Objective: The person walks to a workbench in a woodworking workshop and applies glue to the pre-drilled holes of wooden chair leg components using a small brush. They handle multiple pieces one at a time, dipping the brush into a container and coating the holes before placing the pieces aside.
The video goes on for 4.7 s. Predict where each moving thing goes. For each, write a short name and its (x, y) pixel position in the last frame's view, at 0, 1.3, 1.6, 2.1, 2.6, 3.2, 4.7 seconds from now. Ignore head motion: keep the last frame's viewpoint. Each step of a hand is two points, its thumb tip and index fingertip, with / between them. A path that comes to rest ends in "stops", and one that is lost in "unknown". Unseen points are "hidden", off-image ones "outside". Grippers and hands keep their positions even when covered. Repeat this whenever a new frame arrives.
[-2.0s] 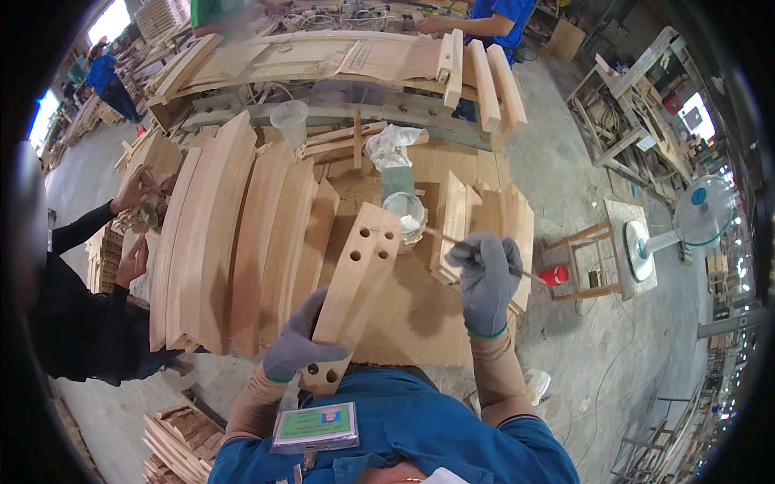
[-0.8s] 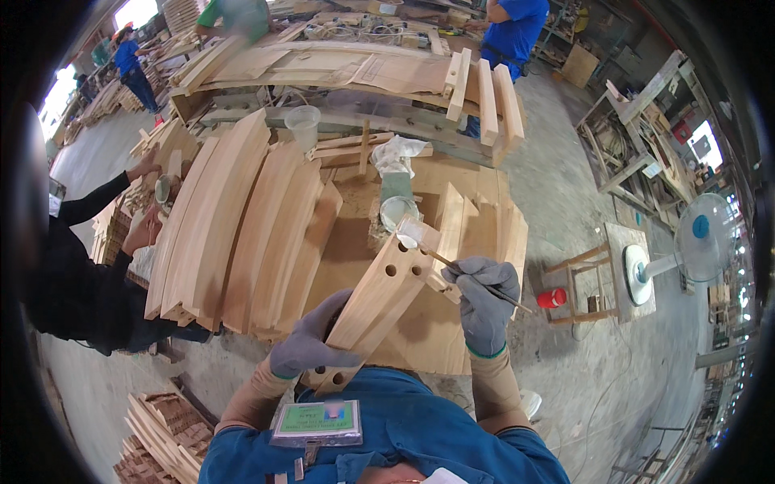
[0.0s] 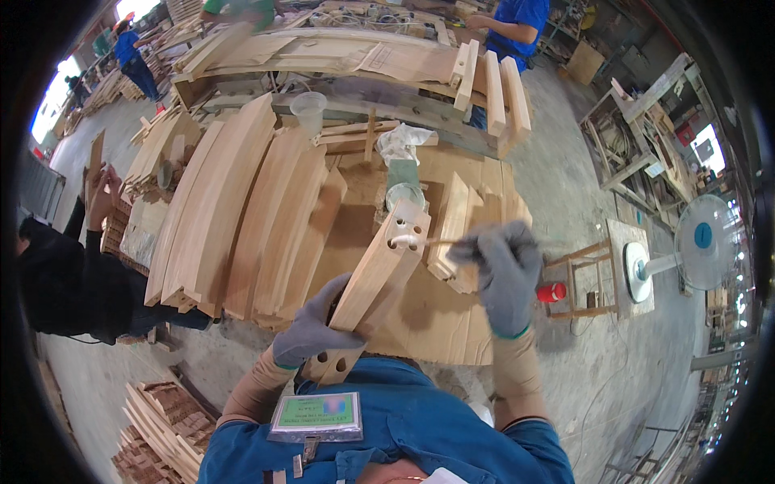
small glue brush: (466, 242) (472, 171) (466, 222) (481, 267) (483, 267) (469, 281) (436, 222)
drilled wooden chair leg: (366, 276) (373, 270) (367, 265) (364, 270) (363, 283) (362, 276) (291, 237)
drilled wooden chair leg: (380, 298) (388, 292) (383, 287) (383, 293) (383, 298) (379, 297) (315, 260)
left hand: (366, 342)/(361, 278) (367, 347)/(364, 284) (363, 343)/(357, 280) (361, 353)/(360, 281) (360, 360)/(361, 286) (359, 358)/(356, 287) (306, 311)/(295, 259)
right hand: (486, 236)/(488, 240) (434, 186)/(456, 201) (483, 209)/(488, 219) (469, 259)/(479, 262) (467, 265)/(480, 264) (457, 280)/(471, 280) (443, 214)/(440, 215)

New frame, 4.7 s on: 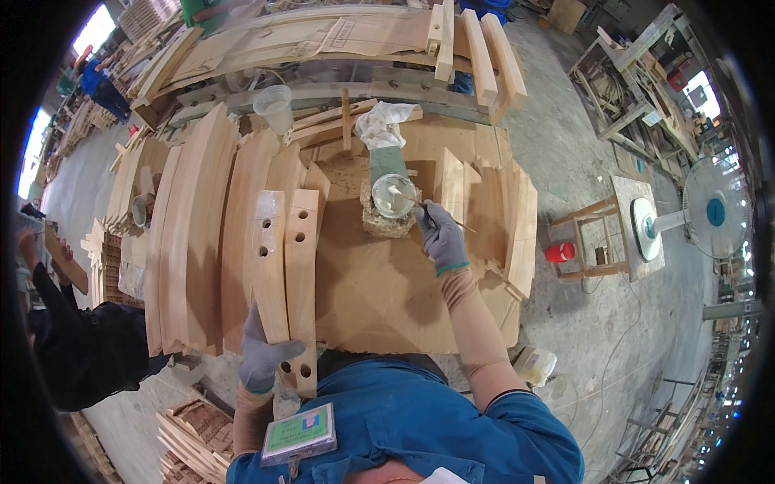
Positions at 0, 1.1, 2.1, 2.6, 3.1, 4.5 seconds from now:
small glue brush: (430, 212) (488, 259) (487, 276) (487, 210) (491, 198) (501, 291)
drilled wooden chair leg: (270, 269) (334, 295) (339, 292) (353, 290) (354, 295) (332, 307)
drilled wooden chair leg: (300, 288) (371, 340) (370, 341) (390, 342) (394, 338) (374, 358)
left hand: (302, 347)/(280, 290) (347, 387)/(329, 303) (355, 380)/(336, 304) (368, 378)/(347, 302) (366, 382)/(346, 309) (340, 400)/(333, 316)
right hand: (437, 202)/(434, 203) (482, 258)/(498, 260) (499, 267)/(506, 270) (432, 244)/(458, 245) (440, 225)/(469, 227) (486, 297)/(507, 305)

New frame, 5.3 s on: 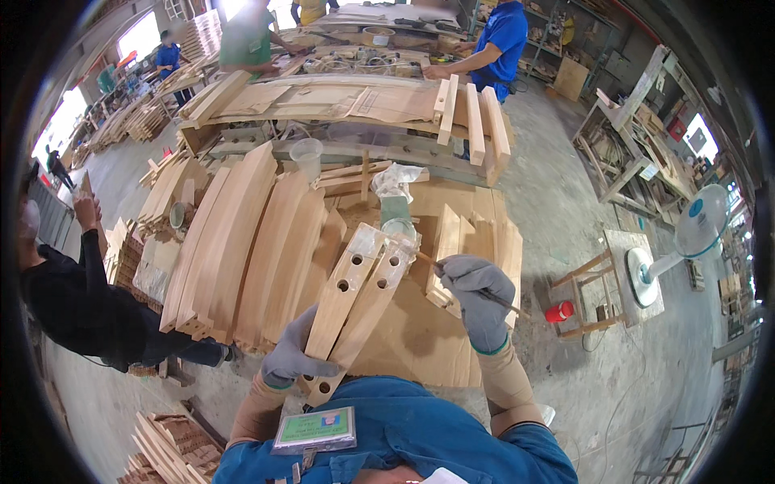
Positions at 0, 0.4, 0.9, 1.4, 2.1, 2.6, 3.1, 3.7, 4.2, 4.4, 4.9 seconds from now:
small glue brush: (463, 280) (467, 272) hidden hidden hidden hidden hidden (529, 267) (513, 270) stops
drilled wooden chair leg: (339, 295) (339, 292) (352, 222) (382, 156) (377, 135) (467, 109) (466, 98) (461, 106) stops
drilled wooden chair leg: (366, 315) (365, 310) (372, 250) (485, 135) (489, 110) stops
left hand: (337, 374)/(339, 305) (340, 367)/(340, 298) (365, 287)/(360, 241) (390, 166)/(394, 161) (374, 117)/(384, 125) (389, 121)/(398, 117) (343, 162)/(349, 154) (302, 244)/(307, 233) (275, 296)/(249, 271) (270, 298)/(250, 271) (267, 296)/(252, 268)
right hand: (446, 287)/(461, 291) (449, 273)/(466, 279) (424, 267)/(432, 227) (478, 156)/(501, 134) (452, 108)/(459, 99) (467, 118)/(477, 104) (457, 105)/(458, 96) (494, 274)/(521, 256) (495, 273)/(516, 257) stops

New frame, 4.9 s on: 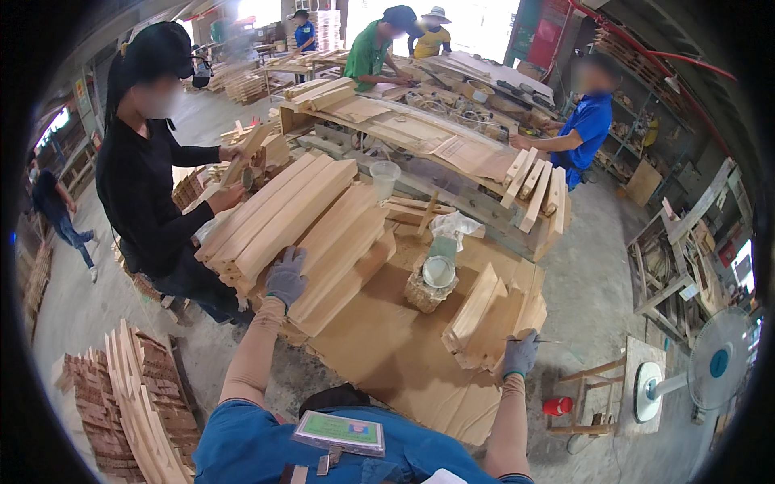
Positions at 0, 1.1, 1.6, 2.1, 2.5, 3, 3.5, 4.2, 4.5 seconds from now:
drilled wooden chair leg: (339, 264) (349, 252) (353, 250) (348, 256) (345, 257) (325, 236) (310, 248) stops
left hand: (303, 277)/(300, 249) (316, 280)/(305, 244) (328, 299)/(302, 289) (322, 305)/(301, 302) (318, 306)/(301, 296) (315, 295)/(305, 280) (305, 269)/(301, 245) (307, 274)/(302, 246) (305, 279)/(297, 252)

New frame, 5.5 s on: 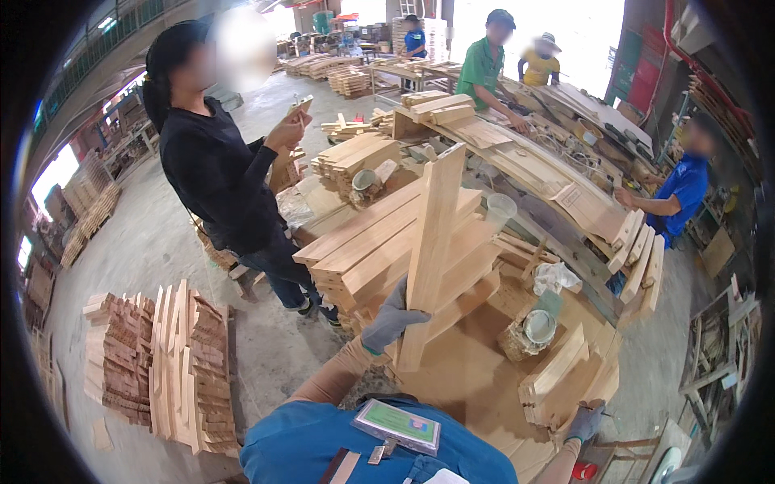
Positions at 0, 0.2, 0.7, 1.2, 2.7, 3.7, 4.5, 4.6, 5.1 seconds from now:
small glue brush: (593, 411) (594, 411) (592, 410) hidden (576, 370) (576, 378) (580, 380) stops
drilled wooden chair leg: (429, 257) (429, 267) (435, 260) (459, 271) (430, 264) stops
left hand: (430, 317)/(421, 273) (431, 320)/(422, 279) (431, 318)/(423, 280) (440, 328)/(434, 292) (448, 274)/(445, 245) (448, 273)/(454, 251) (446, 271)/(451, 249) (444, 270)/(451, 250) (441, 280)/(446, 255)
right hand: (584, 404)/(605, 400) (582, 404)/(604, 398) (581, 403)/(602, 399) (605, 395)/(619, 390) (577, 373)/(573, 373) (579, 376)/(573, 378) (582, 377)/(577, 379) (583, 379)/(578, 382) (579, 385)/(578, 382)

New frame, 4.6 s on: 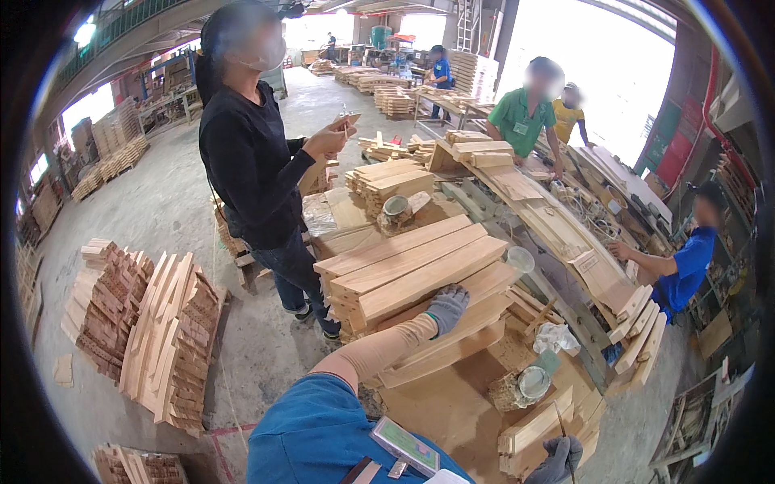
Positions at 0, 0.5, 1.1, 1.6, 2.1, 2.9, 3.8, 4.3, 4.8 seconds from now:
small glue brush: (566, 442) (563, 444) (569, 439) (572, 440) (566, 436) (562, 433) (559, 439) (562, 445) (582, 436)
drilled wooden chair leg: (443, 300) (443, 300) (443, 300) (443, 300) (443, 300) (443, 300) (443, 300) (455, 301) (507, 354)
left hand: (457, 311)/(468, 292) (452, 320)/(462, 297) (472, 327)/(473, 291) (476, 327)/(467, 294) (459, 327)/(461, 295) (459, 326)/(461, 295) (458, 326)/(458, 295) (455, 312)/(458, 279) (460, 373)/(461, 341)
right hand: (569, 439)/(563, 440) (564, 443)/(563, 441) (570, 442)/(570, 439) (570, 441)/(569, 439) (572, 434)/(563, 438) (568, 436)/(561, 439) (561, 439)/(557, 438) (565, 444)/(563, 441) (578, 437)/(582, 435)

